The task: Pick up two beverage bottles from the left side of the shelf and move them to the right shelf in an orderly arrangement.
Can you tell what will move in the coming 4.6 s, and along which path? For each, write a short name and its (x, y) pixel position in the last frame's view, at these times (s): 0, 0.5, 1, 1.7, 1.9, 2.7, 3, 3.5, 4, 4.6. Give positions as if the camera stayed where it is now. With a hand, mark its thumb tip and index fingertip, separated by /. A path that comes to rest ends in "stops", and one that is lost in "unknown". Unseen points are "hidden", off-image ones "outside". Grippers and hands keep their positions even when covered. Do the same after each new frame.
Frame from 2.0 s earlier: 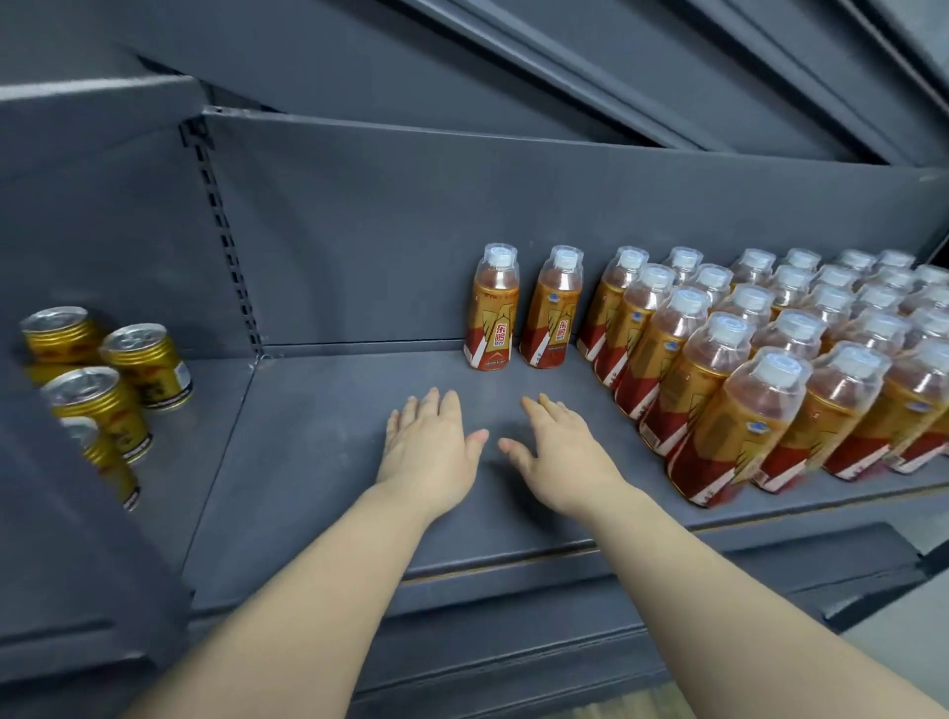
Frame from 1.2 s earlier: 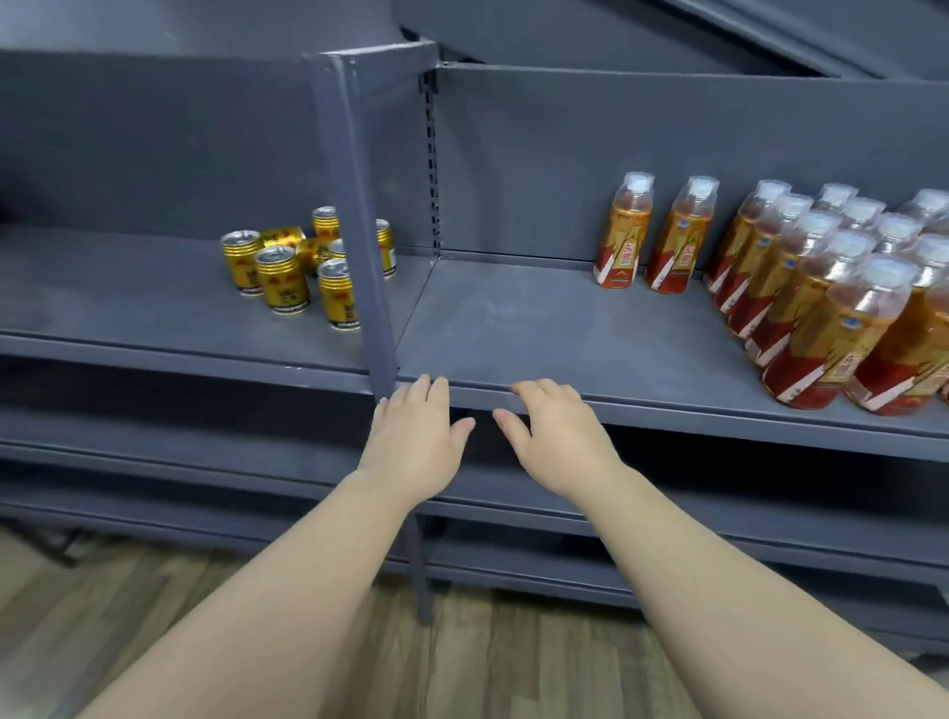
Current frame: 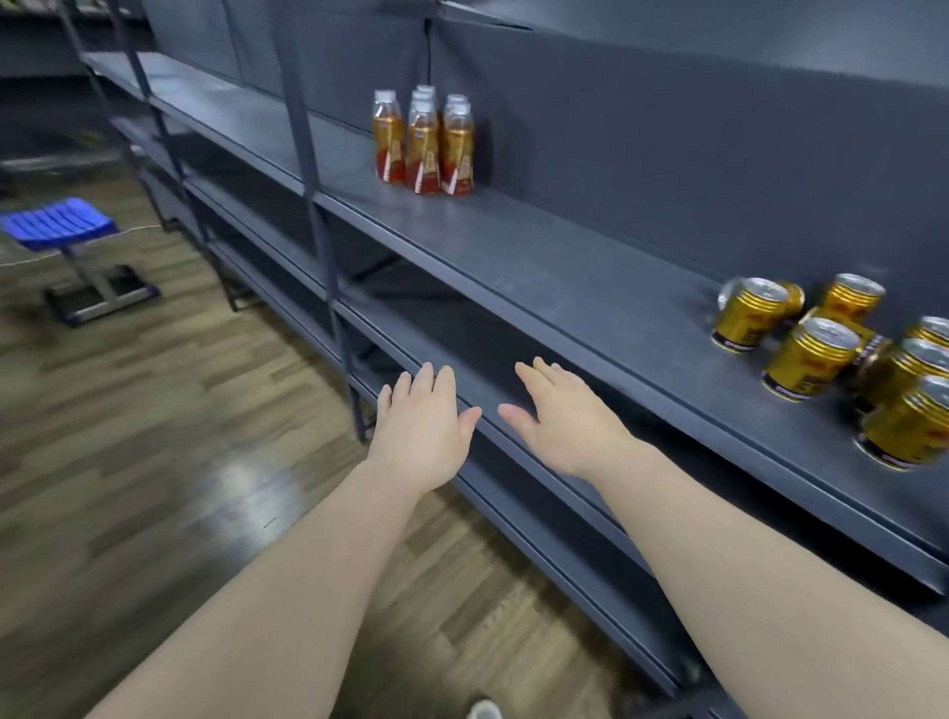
orange drink bottle: (423, 148) (423, 148) (423, 148) (423, 148) (423, 148) (425, 143) (427, 146) (426, 145) (474, 153) (567, 204)
orange drink bottle: (457, 150) (457, 150) (457, 150) (457, 150) (457, 150) (458, 145) (459, 147) (461, 148) (503, 156) (593, 222)
left hand: (472, 404)/(444, 375) (445, 299)/(417, 274) (412, 252)/(394, 234) (401, 205)/(390, 188) (411, 188)/(399, 169) (437, 164)/(416, 142) (436, 168)/(418, 149) (434, 164)/(419, 147) (477, 172)/(471, 152) (559, 230)/(570, 204)
right hand: (503, 401)/(520, 358) (469, 292)/(481, 266) (431, 246)/(446, 229) (421, 200)/(441, 186) (437, 185)/(457, 174) (444, 164)/(475, 147) (445, 161)/(476, 149) (448, 160)/(476, 152) (489, 168)/(523, 162) (573, 230)/(620, 231)

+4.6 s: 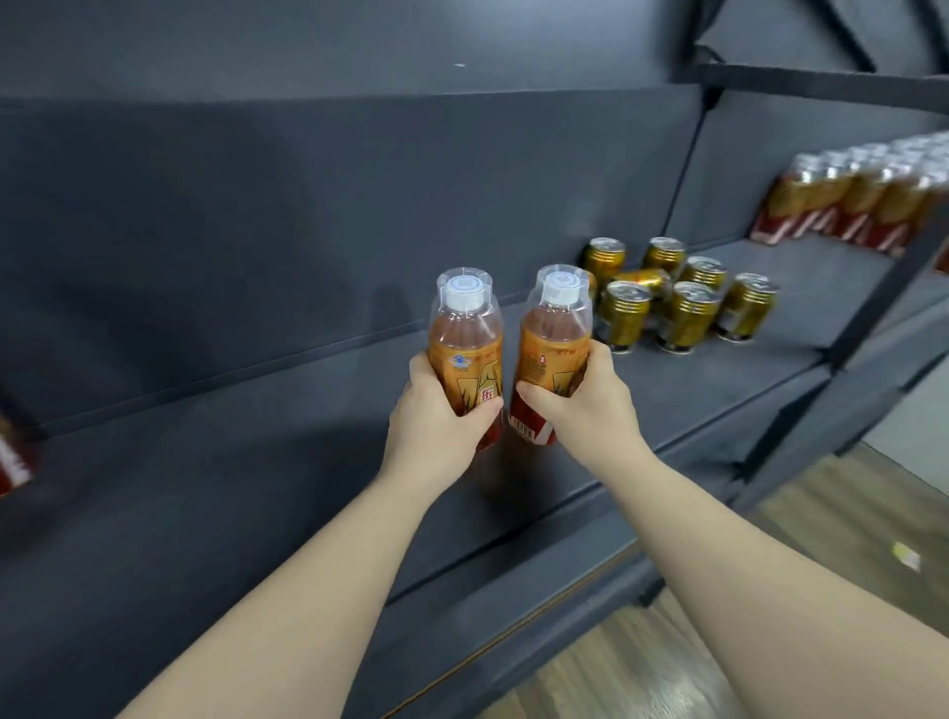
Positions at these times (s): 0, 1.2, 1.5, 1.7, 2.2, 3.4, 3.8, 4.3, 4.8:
orange drink bottle: (467, 357) outside outside outside outside (841, 223) (816, 218) (807, 219) (793, 218)
orange drink bottle: (552, 354) outside outside outside outside (917, 208) (878, 197) (860, 200) (848, 199)
left hand: (499, 394)/(446, 352) outside outside outside outside (871, 234)/(827, 216) (844, 228)/(810, 212) (836, 231)/(800, 214) (817, 229)/(790, 213)
right hand: (519, 380)/(563, 339) outside outside outside outside (890, 223)/(906, 209) (856, 209)/(860, 198) (840, 219)/(844, 203) (827, 221)/(834, 206)

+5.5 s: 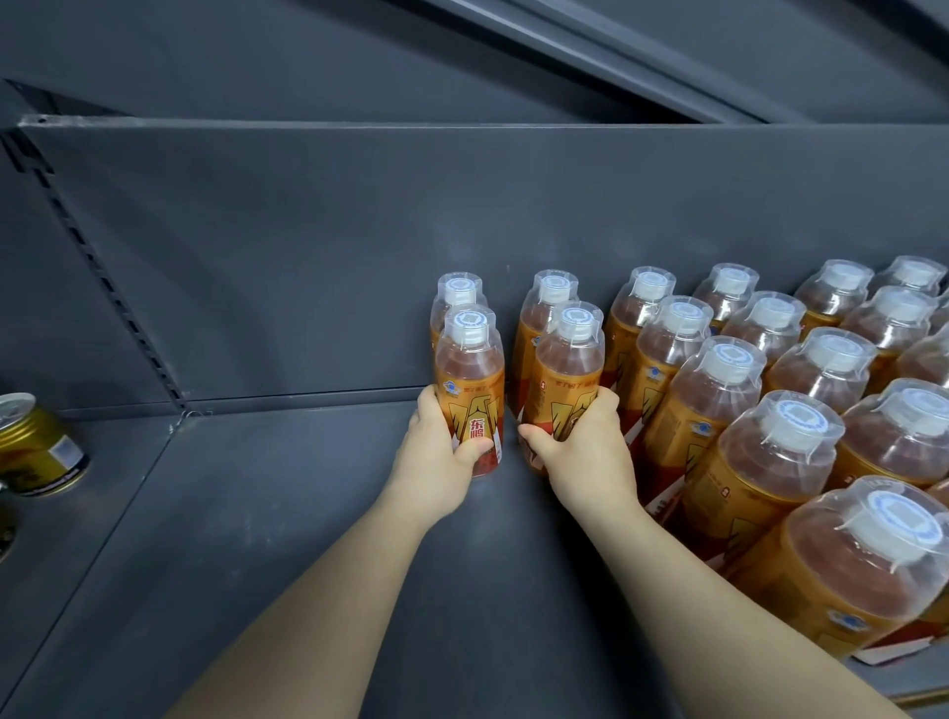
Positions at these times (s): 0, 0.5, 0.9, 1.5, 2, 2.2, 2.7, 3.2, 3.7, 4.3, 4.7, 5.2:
left hand: (483, 435)/(446, 384) (480, 436)/(449, 385) (482, 439)/(414, 386) (436, 546)/(391, 481) outside outside unknown
right hand: (521, 422)/(583, 390) (519, 423)/(583, 391) (514, 441)/(590, 395) (478, 532)/(504, 468) outside/(226, 678) outside unknown

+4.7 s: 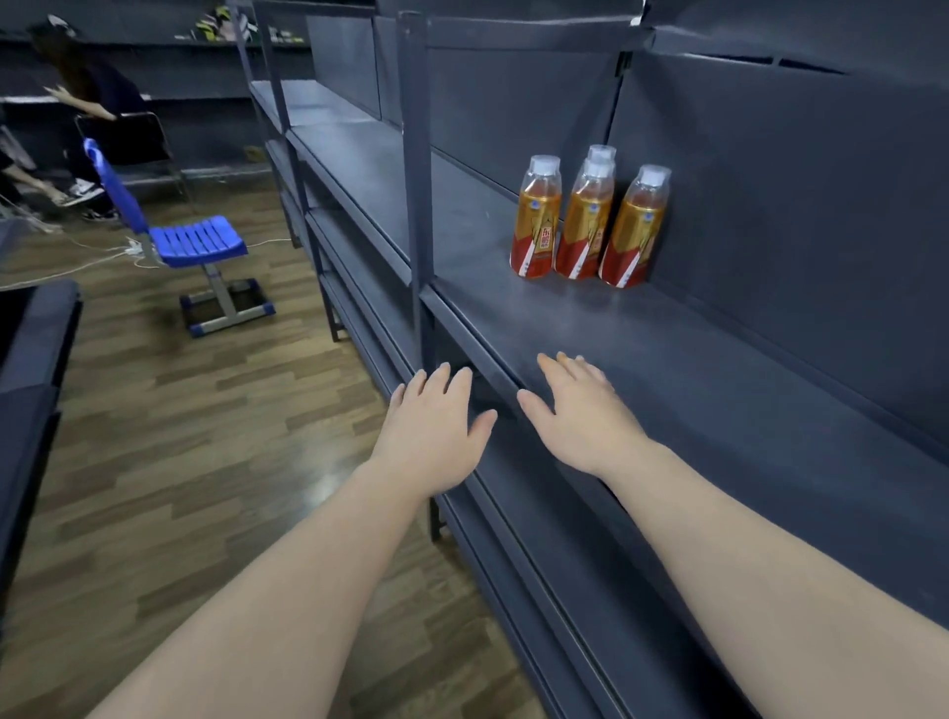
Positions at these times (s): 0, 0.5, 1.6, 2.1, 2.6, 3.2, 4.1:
orange drink bottle: (537, 218) (537, 218) (538, 212) (538, 212) (545, 215) (661, 269) outside
orange drink bottle: (584, 221) (584, 221) (587, 219) (586, 220) (591, 225) (723, 292) hidden
left hand: (489, 409)/(464, 371) (538, 312)/(516, 284) (548, 246)/(529, 220) (548, 246)/(530, 220) (555, 247)/(540, 220) (663, 308)/(655, 268) outside
right hand: (524, 389)/(543, 352) (566, 305)/(585, 284) (563, 246)/(610, 225) (562, 240)/(605, 228) (562, 243)/(609, 230) (683, 308)/(754, 300) unknown

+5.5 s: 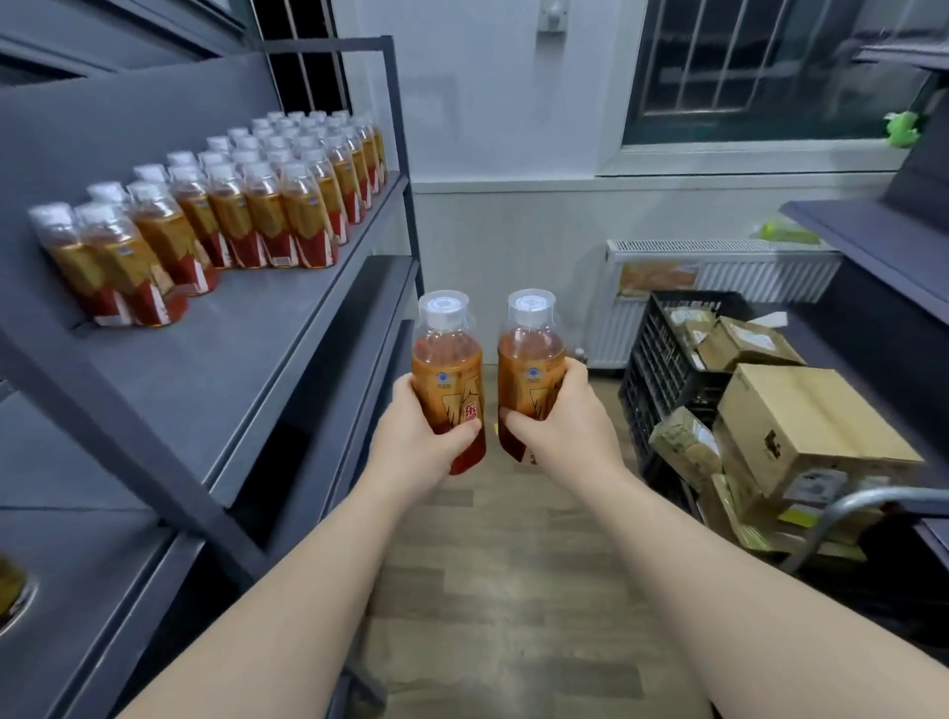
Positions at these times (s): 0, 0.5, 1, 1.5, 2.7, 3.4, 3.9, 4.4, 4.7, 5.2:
orange drink bottle: (448, 381) (469, 295) (396, 233) (278, 236) (192, 261) (173, 264) (169, 266) (171, 265) (173, 260) (182, 257)
orange drink bottle: (531, 375) (531, 285) (447, 223) (329, 215) (233, 230) (210, 232) (210, 232) (211, 233) (214, 227) (220, 229)
left hand: (480, 419)/(437, 374) (495, 324)/(459, 297) (420, 256)/(388, 238) (308, 253)/(268, 245) (226, 280)/(167, 277) (204, 286)/(151, 283) (201, 291)/(148, 285) (204, 290)/(141, 284) (214, 287)/(141, 296) (257, 293)/(198, 300)
right hand: (502, 409)/(546, 362) (510, 315)/(540, 284) (432, 252)/(458, 226) (323, 244)/(332, 216) (235, 263)/(231, 230) (214, 266)/(213, 236) (213, 269)/(214, 237) (212, 269)/(213, 233) (234, 263)/(239, 230) (268, 283)/(244, 270)

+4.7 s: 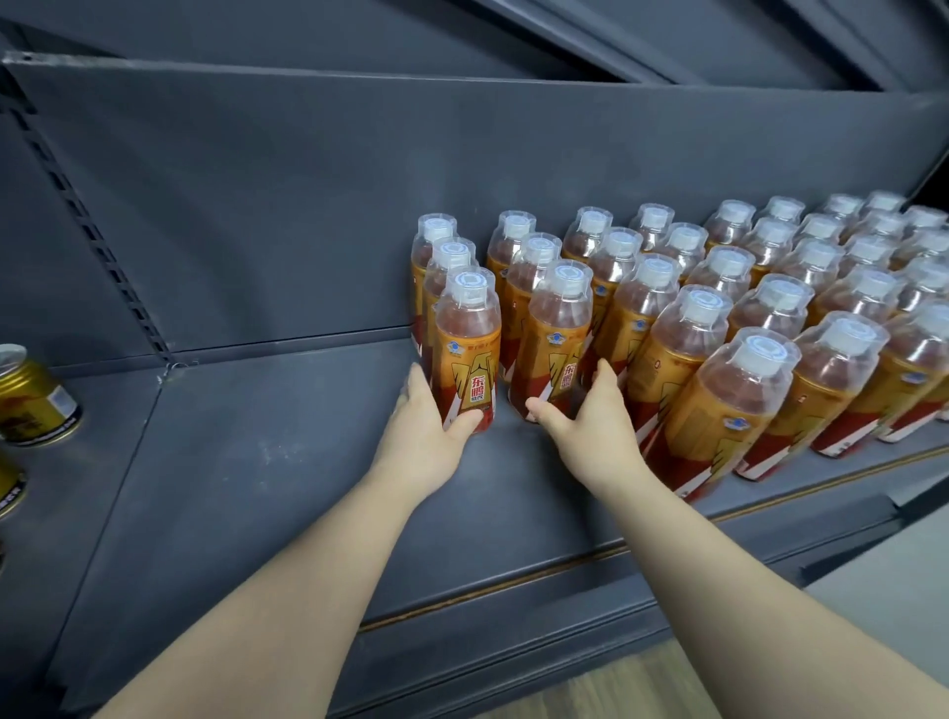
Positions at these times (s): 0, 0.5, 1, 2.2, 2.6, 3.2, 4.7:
left hand: (477, 408)/(414, 358) (469, 489)/(412, 429) outside/(215, 659) unknown
right hand: (529, 399)/(598, 352) (504, 483)/(519, 424) (369, 674)/(383, 558) unknown

